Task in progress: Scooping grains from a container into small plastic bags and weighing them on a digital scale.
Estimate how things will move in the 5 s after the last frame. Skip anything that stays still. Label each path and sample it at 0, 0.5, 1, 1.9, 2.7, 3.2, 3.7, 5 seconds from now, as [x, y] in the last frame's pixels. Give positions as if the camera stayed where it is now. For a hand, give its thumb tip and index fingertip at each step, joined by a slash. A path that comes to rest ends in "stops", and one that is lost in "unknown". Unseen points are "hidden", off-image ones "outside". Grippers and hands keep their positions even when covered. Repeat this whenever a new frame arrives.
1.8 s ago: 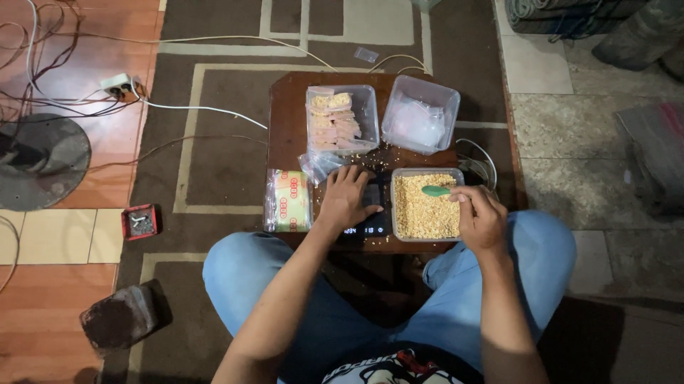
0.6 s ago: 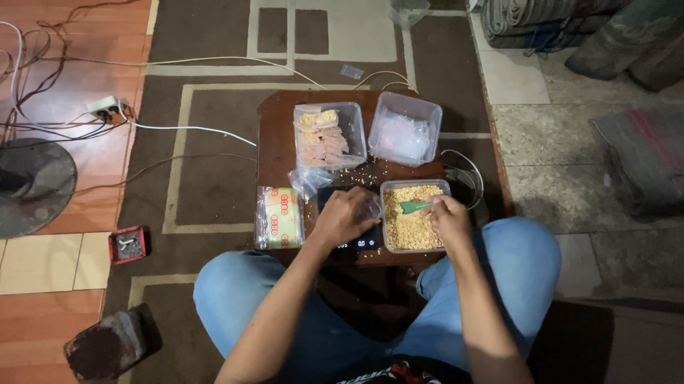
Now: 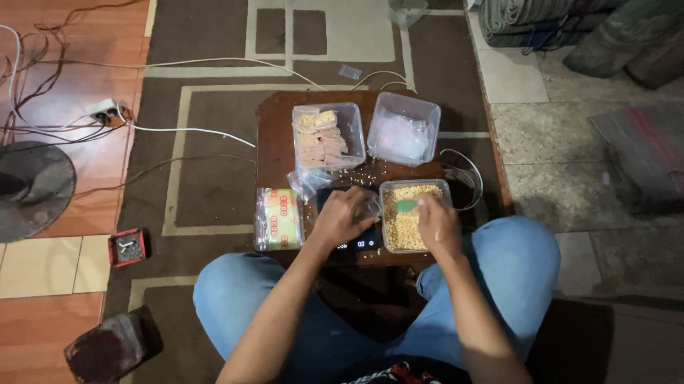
green plastic spoon: [408, 206] [416, 208] [398, 203] [406, 203] [418, 193] [419, 192] [413, 202] [408, 206]
small plastic bag with grains: [370, 207] [370, 208] [371, 209] [373, 210] [355, 204] [355, 205] [355, 206] [374, 212]
left hand: [377, 223]/[371, 202] [377, 227]/[368, 206] [375, 228]/[371, 205] [378, 229]/[372, 207] [362, 218]/[358, 185] [361, 220]/[357, 185] [354, 219]/[358, 186] [376, 231]/[378, 200]
right hand: [421, 203]/[413, 201] [435, 202]/[424, 204] [417, 202]/[407, 203] [427, 199]/[415, 200] [439, 194]/[429, 193] [439, 192]/[428, 192] [427, 199]/[421, 198] [429, 199]/[416, 201]

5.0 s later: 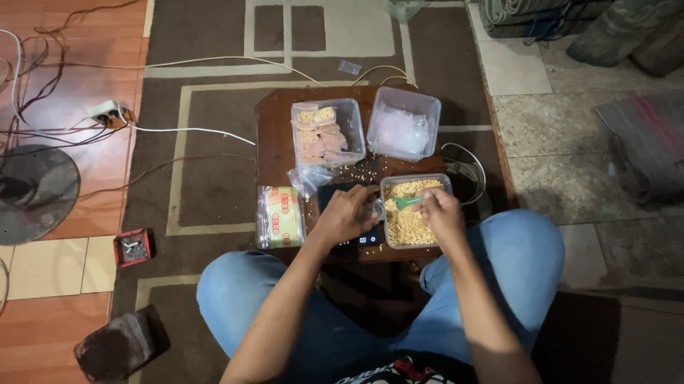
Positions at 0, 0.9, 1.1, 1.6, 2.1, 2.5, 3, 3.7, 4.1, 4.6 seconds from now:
green plastic spoon: [408, 202] [411, 191] [410, 191] [410, 192] [402, 210] [405, 226] stops
small plastic bag with grains: [373, 208] [362, 201] [360, 201] [360, 201] [358, 200] [368, 217] [384, 283] [399, 360] [408, 378] outside
left hand: [375, 227]/[376, 196] [359, 219]/[362, 180] [362, 220]/[361, 178] [363, 218]/[362, 185] [359, 213]/[362, 182] [380, 225]/[364, 218] [384, 284]/[375, 280] [397, 354]/[391, 360] outside outside
right hand: [429, 195]/[416, 196] [432, 190]/[421, 190] [430, 191]/[420, 190] [429, 191]/[419, 190] [420, 202]/[419, 192] [399, 230]/[391, 216] [393, 273]/[396, 278] [407, 345]/[410, 357] [419, 379]/[418, 383] outside

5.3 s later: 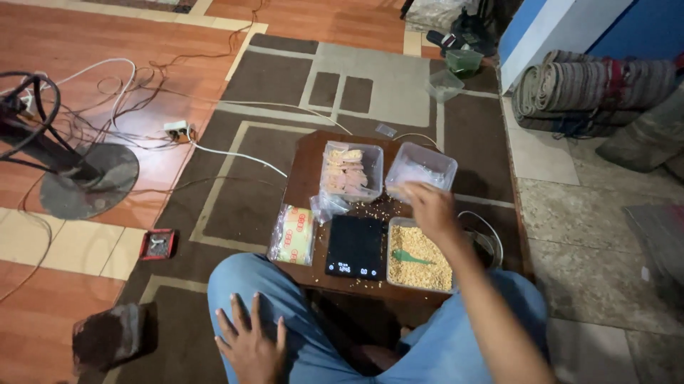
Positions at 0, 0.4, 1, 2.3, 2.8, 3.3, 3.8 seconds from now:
small plastic bag with grains: [397, 192] [369, 186] [365, 183] [392, 174] stops
small empty clear plastic bag: hidden hidden hidden [429, 166] [433, 172] [426, 179] [392, 231]
right hand: [409, 189]/[401, 184] [373, 190]/[366, 189] [352, 179]/[369, 192] [431, 175]/[437, 174] [435, 173]/[434, 171] [421, 183]/[420, 180] [400, 229]/[398, 229]

